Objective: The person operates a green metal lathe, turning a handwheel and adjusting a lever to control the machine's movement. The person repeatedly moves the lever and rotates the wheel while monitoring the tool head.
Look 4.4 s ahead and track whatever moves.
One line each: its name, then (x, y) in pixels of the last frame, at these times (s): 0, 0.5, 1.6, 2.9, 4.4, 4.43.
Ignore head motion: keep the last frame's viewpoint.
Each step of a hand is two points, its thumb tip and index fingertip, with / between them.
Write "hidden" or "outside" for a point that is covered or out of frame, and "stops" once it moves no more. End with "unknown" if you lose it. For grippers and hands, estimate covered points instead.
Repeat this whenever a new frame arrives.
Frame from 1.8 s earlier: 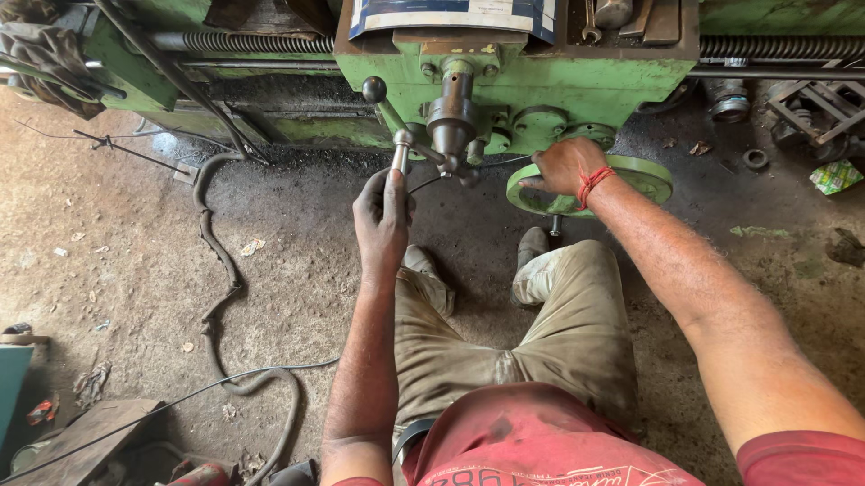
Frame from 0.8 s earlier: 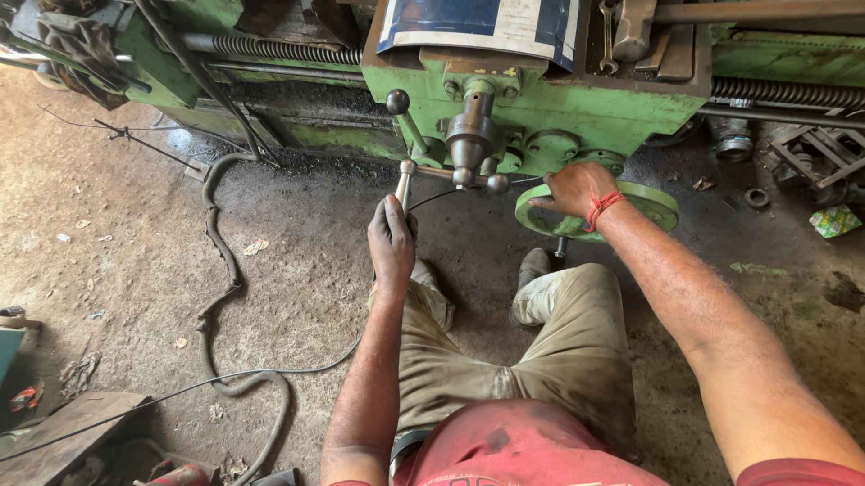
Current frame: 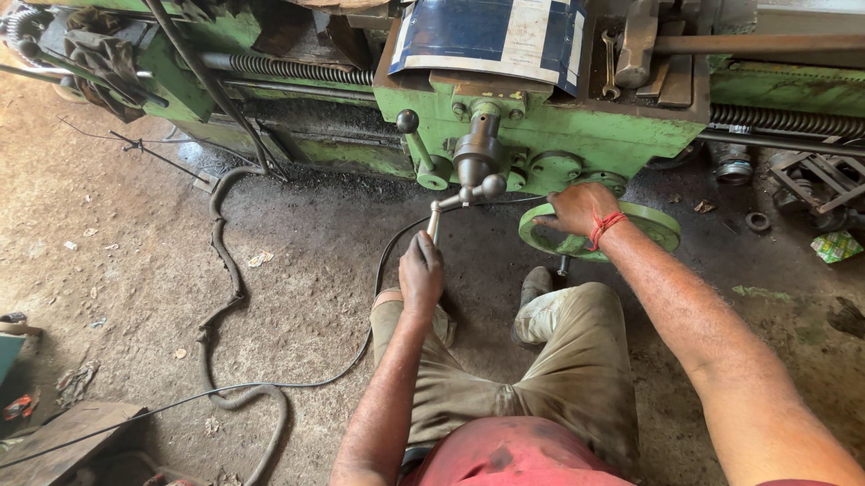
steel ball crank handle: (459, 198) (464, 202) (516, 193) (474, 169) (463, 180) (463, 180)
left hand: (425, 234)/(432, 246) (458, 241)/(453, 245) (556, 248)/(548, 247) (476, 201)/(469, 216) (413, 201)/(424, 221) (413, 203)/(425, 223)

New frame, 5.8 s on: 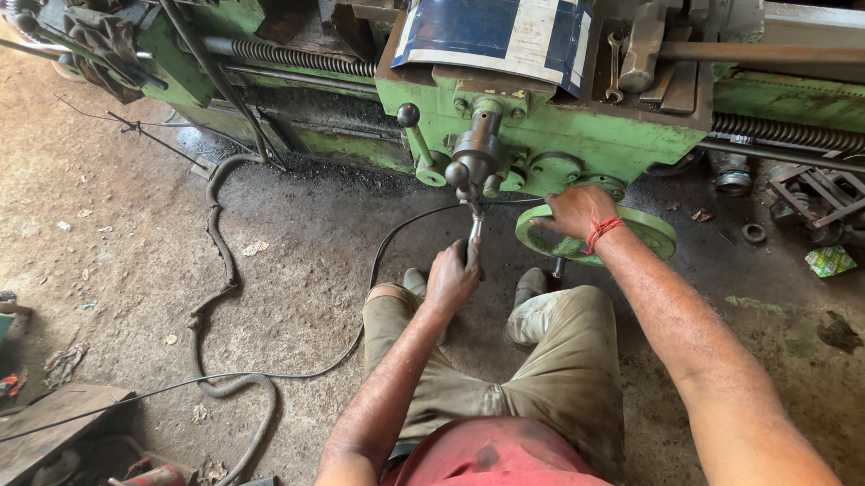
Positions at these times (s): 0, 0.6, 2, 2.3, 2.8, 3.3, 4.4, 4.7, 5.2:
steel ball crank handle: (469, 200) hidden (459, 195) (453, 182) (455, 186) (459, 191) (479, 194) (481, 188) (488, 183)
left hand: (477, 238)/(471, 255) (479, 277)/(456, 283) (463, 190)/(454, 194) (433, 187)/(451, 184) (426, 197)/(451, 190) (455, 203)/(430, 217) (501, 188)/(530, 222) (515, 176)/(550, 206) (520, 179)/(516, 186)
right hand: (534, 224)/(559, 208) (486, 229)/(499, 211) (526, 229)/(552, 216) (531, 220)/(558, 206) (536, 221)/(561, 204) (535, 221)/(558, 205) (541, 222)/(558, 206) (540, 221)/(559, 206) (532, 218)/(557, 202)

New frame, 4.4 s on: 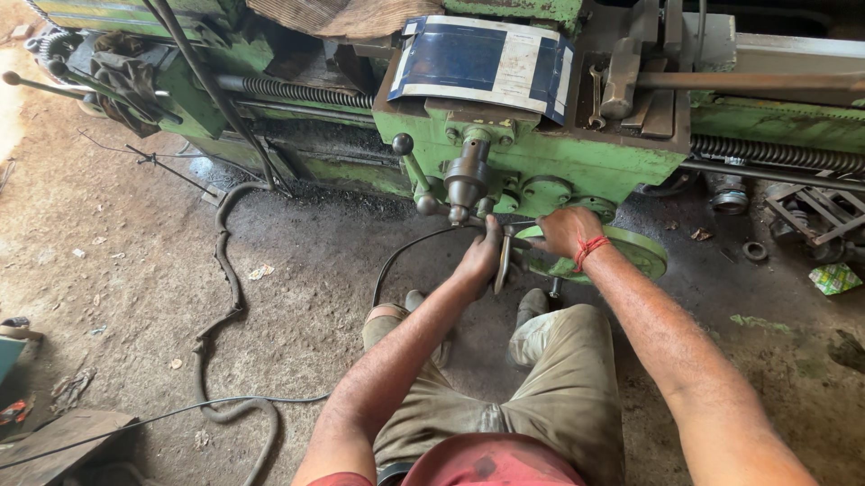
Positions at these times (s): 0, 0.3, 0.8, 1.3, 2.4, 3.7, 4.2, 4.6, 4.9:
steel ball crank handle: (470, 220) (470, 216) (473, 211) (446, 208) (449, 213) (473, 217) (468, 211) (457, 200) (445, 205)
left hand: (491, 214)/(520, 246) (502, 203)/(536, 232) (503, 208)/(500, 214) (447, 208)/(443, 210) (412, 217)/(429, 221) (520, 243)/(517, 258) (514, 222)/(514, 230) (469, 200)/(469, 214) (439, 193)/(439, 215)

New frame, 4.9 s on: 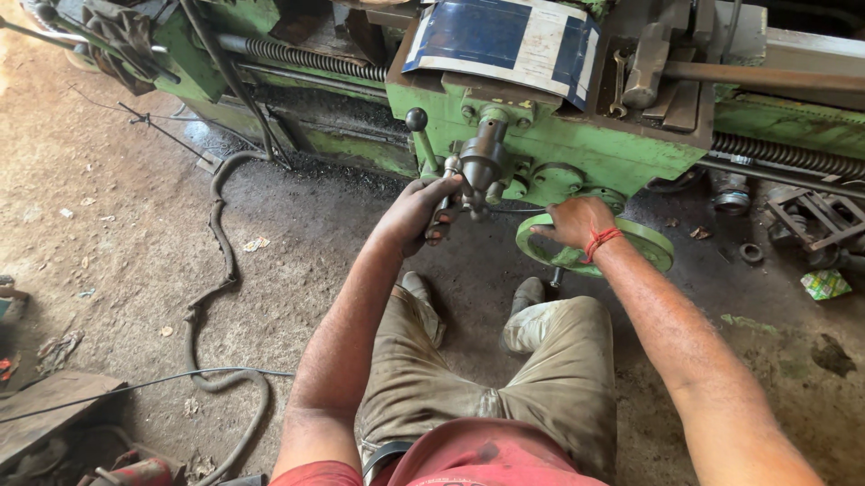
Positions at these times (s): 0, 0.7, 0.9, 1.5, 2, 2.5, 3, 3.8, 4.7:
steel ball crank handle: (464, 189) (450, 201) (459, 203) (471, 201) (472, 206) (482, 206) (482, 200) (459, 189) (454, 198)
left hand: (458, 176)/(456, 199) (416, 192)/(420, 209) (421, 195)/(416, 219) (448, 218)/(447, 231) (486, 234)/(481, 242) (531, 224)/(526, 238) (524, 208)/(525, 223) (438, 179)/(444, 199) (408, 201)/(420, 221)

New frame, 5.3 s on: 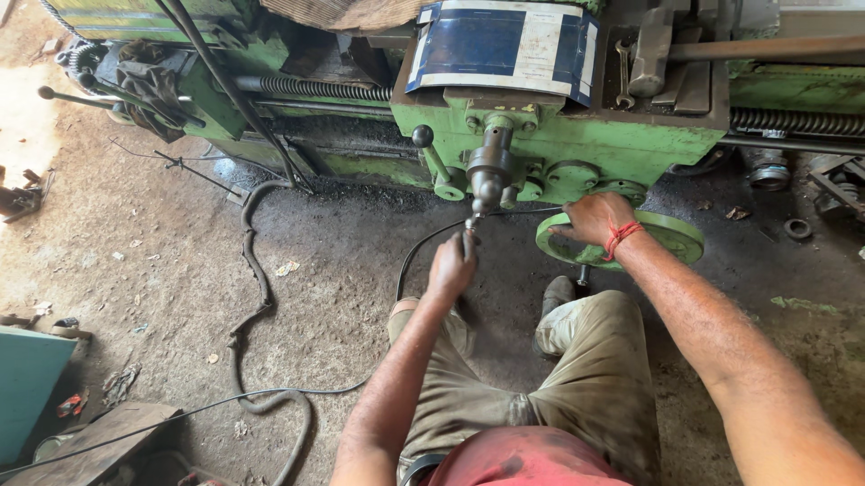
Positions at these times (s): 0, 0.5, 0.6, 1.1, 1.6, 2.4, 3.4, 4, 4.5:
left hand: (470, 232)/(475, 239) (527, 229)/(542, 248) (531, 229)/(545, 248) (443, 198)/(455, 216) (467, 180)/(484, 196) (481, 228)/(479, 234) (440, 178)/(458, 188) (523, 201)/(533, 205) (531, 236)/(526, 224)
right hand: (552, 233)/(578, 219) (552, 232)/(577, 216) (552, 233)/(578, 217) (569, 220)/(591, 188) (586, 224)/(595, 203) (511, 208)/(504, 199) (499, 202)/(484, 208) (549, 172)/(523, 187) (462, 206)/(497, 167)

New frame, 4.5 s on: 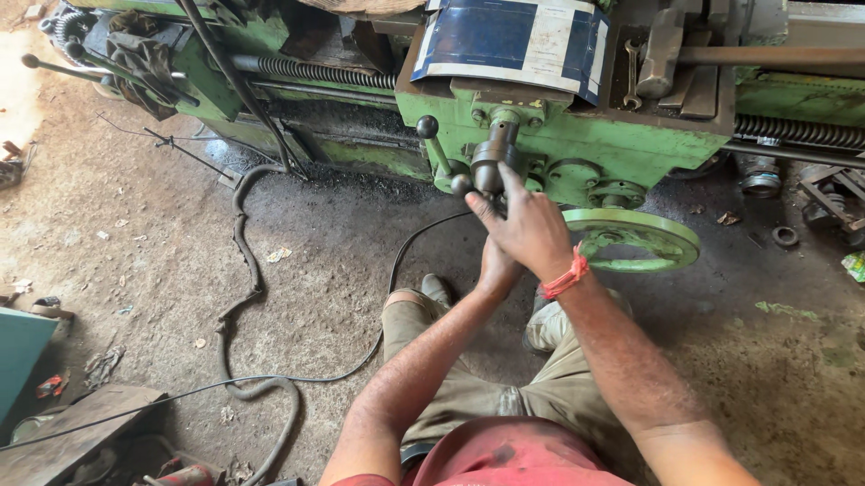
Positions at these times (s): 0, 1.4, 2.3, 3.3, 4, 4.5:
steel ball crank handle: (480, 200) (472, 196) (497, 204) (482, 212) (488, 222) (480, 205)
left hand: (531, 234)/(526, 222) (424, 182)/(444, 188) (519, 205)/(533, 219) (502, 232)/(504, 234) (463, 226)/(463, 239) (437, 188)/(451, 202)
right hand: (467, 201)/(502, 162) (519, 201)/(515, 199) (510, 192)/(505, 201) (440, 188)/(477, 186) (516, 206)/(515, 209) (523, 210)/(511, 217)

